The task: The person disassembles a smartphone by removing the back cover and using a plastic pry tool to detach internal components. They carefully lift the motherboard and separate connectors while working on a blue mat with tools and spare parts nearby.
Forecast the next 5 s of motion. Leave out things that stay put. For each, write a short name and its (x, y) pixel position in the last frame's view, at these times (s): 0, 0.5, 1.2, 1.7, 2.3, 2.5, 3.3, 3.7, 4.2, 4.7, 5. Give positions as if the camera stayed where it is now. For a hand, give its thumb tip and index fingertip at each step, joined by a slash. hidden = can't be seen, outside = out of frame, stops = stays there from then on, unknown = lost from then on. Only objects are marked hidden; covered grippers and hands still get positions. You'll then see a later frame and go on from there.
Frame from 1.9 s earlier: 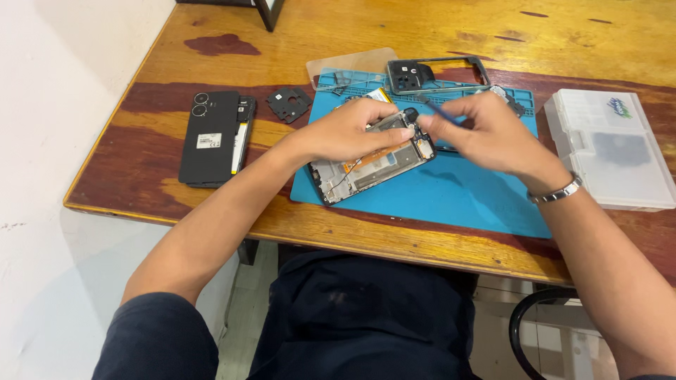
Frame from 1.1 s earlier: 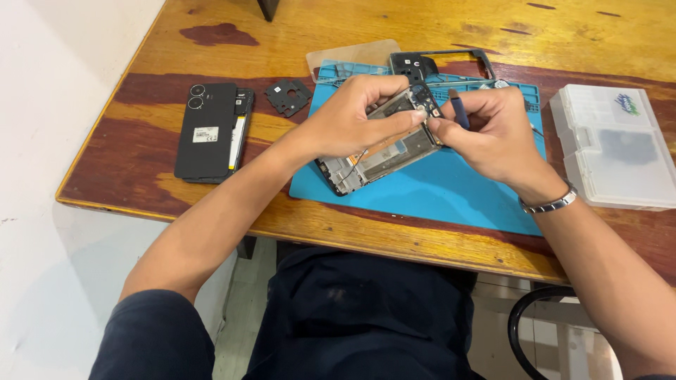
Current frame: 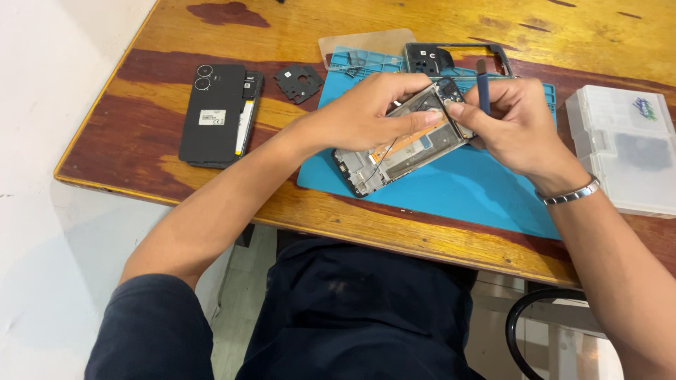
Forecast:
opened phone chassis with orange flex cable: (401, 138) (406, 136) (404, 141) (405, 142) (413, 142) (430, 147) (452, 135) (442, 139) (450, 125) (453, 114) (447, 114)
blue-handled pry tool: (484, 95) (489, 103) (488, 129) (490, 115) (493, 98) (487, 74) (514, 75) (458, 129) (466, 134) (462, 149) (454, 152)
left hand: (439, 121)/(428, 115) (440, 123)/(433, 114) (447, 123)/(425, 125) (450, 120)/(430, 128) (429, 73)/(434, 115) (424, 81)/(445, 98) (416, 136)/(455, 44) (414, 134)/(448, 58) (423, 143)/(438, 100) (426, 147)/(431, 99) (419, 145)/(426, 101)
right hand: (453, 107)/(463, 124) (463, 116)/(468, 125) (464, 131)/(470, 136) (466, 122)/(474, 131) (460, 107)/(461, 114) (465, 90)/(464, 90) (472, 78)/(486, 69) (441, 136)/(441, 123) (443, 140)/(452, 132) (441, 155)/(440, 143) (439, 161)/(431, 145)

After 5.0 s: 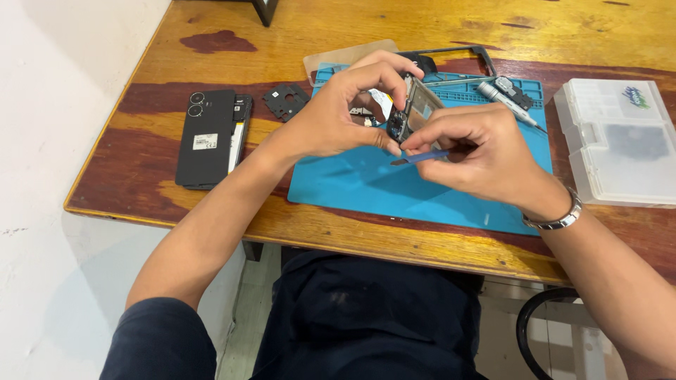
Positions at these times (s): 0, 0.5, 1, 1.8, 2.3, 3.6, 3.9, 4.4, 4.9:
opened phone chassis with orange flex cable: (423, 118) (428, 113) (426, 110) (428, 110) (438, 124) (436, 123) stops
blue-handled pry tool: (433, 155) (432, 149) (429, 147) (429, 153) (544, 83) (504, 100) (503, 100) (500, 105) (505, 111)
left hand: (398, 151)/(400, 108) (401, 142)/(394, 125) (393, 136)/(397, 122) (399, 141)/(405, 119) (403, 143)/(404, 117) (402, 143)/(404, 116) stops
right hand: (420, 165)/(409, 150) (426, 155)/(419, 140) (425, 148)/(415, 132) (426, 154)/(410, 136) (507, 76)/(466, 101) (462, 86)/(450, 110) (462, 87)/(450, 109) (453, 93)/(446, 111) (455, 97)/(446, 113)

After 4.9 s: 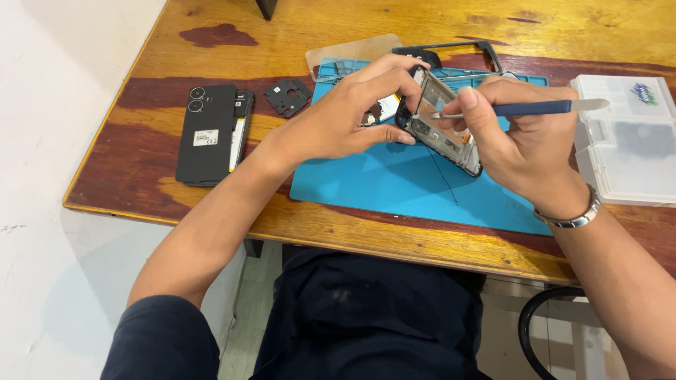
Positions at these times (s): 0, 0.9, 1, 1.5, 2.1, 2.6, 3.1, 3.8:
opened phone chassis with orange flex cable: (439, 121) (443, 121) (441, 121) (442, 122) (443, 123) (446, 124) (449, 128) (416, 116)
blue-handled pry tool: (515, 109) (521, 102) (520, 100) (520, 93) (521, 86) (537, 73) (556, 67) (481, 95)
left hand: (410, 145)/(412, 109) (412, 145)/(417, 114) (412, 145)/(417, 114) (413, 146)/(411, 117) (413, 145)/(412, 118) (412, 144)/(411, 114) (417, 135)/(418, 106) (399, 67)/(413, 63)
right hand: (464, 94)/(455, 110) (472, 84)/(461, 107) (472, 83)/(460, 107) (475, 77)/(460, 107) (470, 72)/(456, 102) (512, 62)/(473, 95) (539, 65)/(488, 47) (450, 79)/(446, 45)

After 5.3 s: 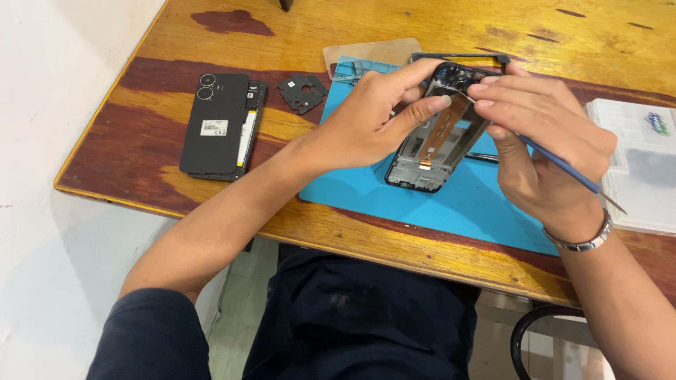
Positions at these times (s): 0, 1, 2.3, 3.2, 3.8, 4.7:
blue-handled pry tool: (547, 155) (542, 153) (516, 170) (522, 170) (524, 170) (529, 169)
left hand: (446, 104)/(454, 80) (426, 94)/(450, 53) (429, 91)/(438, 81) (432, 95)/(431, 92) (428, 96)/(432, 92) (432, 98)/(437, 89)
right hand: (474, 111)/(477, 101) (472, 113)/(473, 103) (463, 124)/(458, 121) (467, 126)/(463, 123) (473, 117)/(466, 120) (472, 115)/(466, 119)

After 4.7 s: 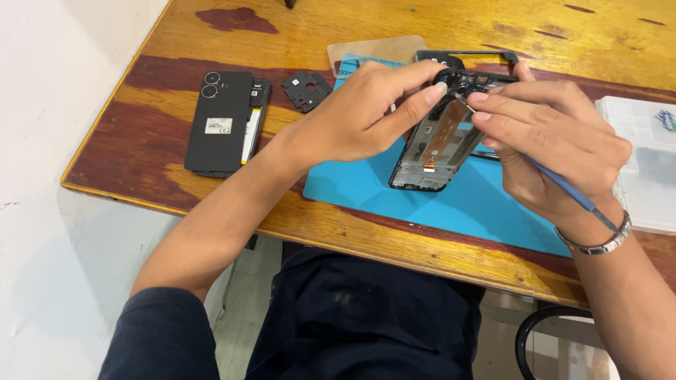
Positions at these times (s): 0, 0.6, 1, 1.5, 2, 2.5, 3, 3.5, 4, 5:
left hand: (438, 94)/(444, 85) (436, 96)/(443, 83) (436, 92)/(441, 88) (437, 90)/(423, 97) (436, 94)/(433, 96) (428, 85)/(448, 82) (432, 93)/(440, 85) (436, 89)/(432, 92) (435, 97)/(437, 89) (437, 96)/(437, 88)

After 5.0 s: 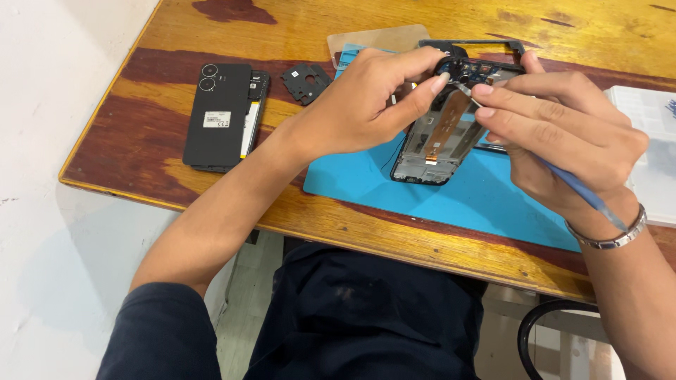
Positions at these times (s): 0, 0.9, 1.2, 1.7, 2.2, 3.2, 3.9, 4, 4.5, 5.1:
opened phone chassis with orange flex cable: (446, 125) (445, 124) (444, 125) (461, 129) (442, 126) (424, 141) stops
blue-handled pry tool: (545, 161) (541, 162) (540, 162) (572, 119) (532, 70) (522, 93) (516, 97) (516, 99) (512, 103) (512, 103)
left hand: (442, 87)/(442, 79) (435, 82)/(440, 82) (436, 90)/(444, 78) (452, 104)/(468, 83) (465, 91)/(473, 79) (455, 110)/(468, 90) (460, 102)/(468, 98) stops
right hand: (480, 109)/(477, 110) (474, 111)/(472, 110) (473, 111)/(472, 109) (515, 94)/(527, 65) (497, 79)/(492, 82) (489, 108)/(496, 107) (488, 112)/(491, 110) (488, 112)/(491, 111) (483, 114)/(489, 118) (484, 115)/(490, 117)

